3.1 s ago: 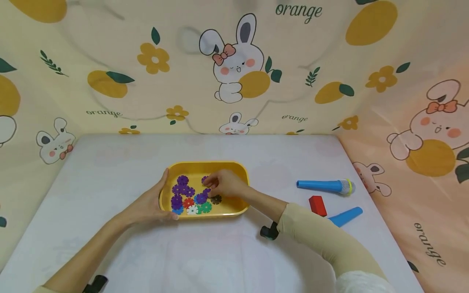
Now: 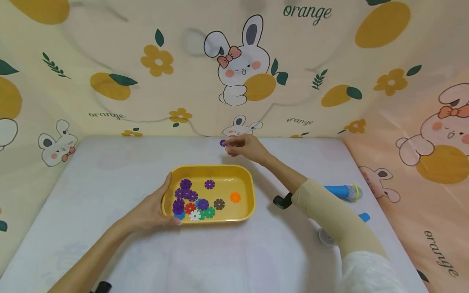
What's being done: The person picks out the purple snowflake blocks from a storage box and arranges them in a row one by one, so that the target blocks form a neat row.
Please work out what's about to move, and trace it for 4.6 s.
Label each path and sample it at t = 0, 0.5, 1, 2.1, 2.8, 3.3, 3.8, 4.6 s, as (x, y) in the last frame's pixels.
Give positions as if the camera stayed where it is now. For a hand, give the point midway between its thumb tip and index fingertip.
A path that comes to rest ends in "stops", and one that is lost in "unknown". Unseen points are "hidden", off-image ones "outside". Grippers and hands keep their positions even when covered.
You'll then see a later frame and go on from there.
purple snowflake block: (203, 204) (203, 204) (203, 204) (201, 202) (215, 159) (230, 140) (232, 142) (232, 144)
right hand: (230, 147) (223, 171) (209, 193) (205, 198) (221, 155) (235, 137) (237, 141) (240, 143)

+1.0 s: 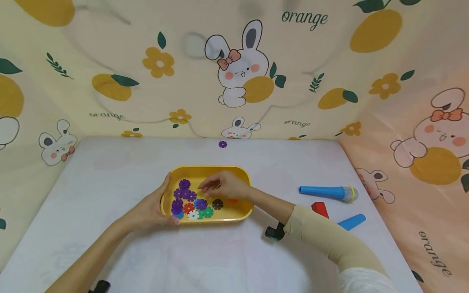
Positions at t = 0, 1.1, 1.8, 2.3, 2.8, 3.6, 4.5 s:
purple snowflake block: (202, 204) (200, 201) (214, 159) (229, 141) stops
right hand: (208, 193) (204, 198) (220, 156) (234, 138) (236, 142) (239, 144) (214, 176)

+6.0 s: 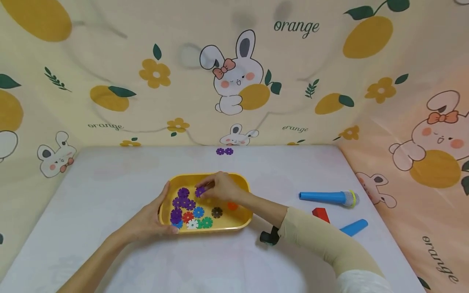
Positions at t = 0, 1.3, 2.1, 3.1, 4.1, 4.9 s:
purple snowflake block: (200, 191) (238, 151) (234, 150) stops
purple snowflake block: (184, 203) (184, 203) (184, 203) (184, 203) (183, 199) (215, 158)
right hand: (203, 192) (242, 149) (237, 148) (199, 185) (185, 196) (219, 158)

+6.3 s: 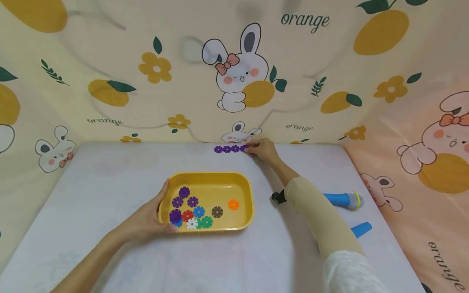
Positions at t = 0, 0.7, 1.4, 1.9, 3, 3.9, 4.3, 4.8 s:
purple snowflake block: (193, 202) (193, 202) (193, 202) (193, 202) (198, 181) (245, 145) (253, 147) (252, 148)
right hand: (250, 147) (236, 152) (203, 181) (195, 197) (202, 182) (250, 145) (259, 146) (256, 148)

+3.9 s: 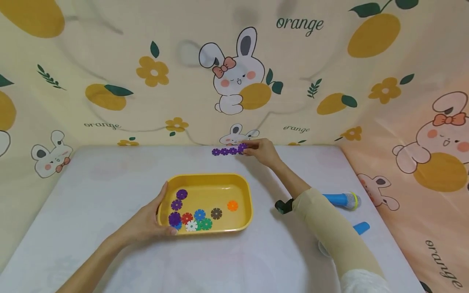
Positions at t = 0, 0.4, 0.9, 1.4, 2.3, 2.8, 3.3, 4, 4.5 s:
purple snowflake block: (182, 194) (182, 194) (182, 194) (182, 194) (182, 194) (182, 193) (182, 194) (183, 192) (205, 174)
right hand: (247, 147) (256, 148) (254, 149) (249, 147) (198, 180) (187, 188) (185, 192) (188, 189) (208, 173)

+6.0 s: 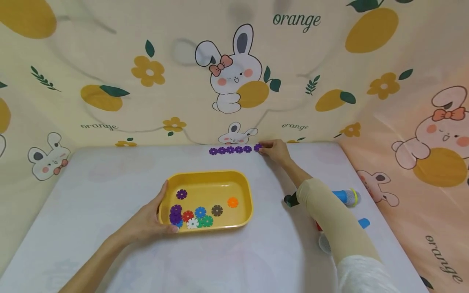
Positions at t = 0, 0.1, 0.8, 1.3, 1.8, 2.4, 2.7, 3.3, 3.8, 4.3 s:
purple snowflake block: (182, 195) (182, 195) (182, 195) (182, 195) (182, 195) (182, 195) (181, 194) (183, 196) (199, 175) (226, 154)
right hand: (264, 146) (263, 147) (258, 146) (237, 151) (207, 173) (187, 189) (185, 192) (185, 197) (202, 174) (230, 154)

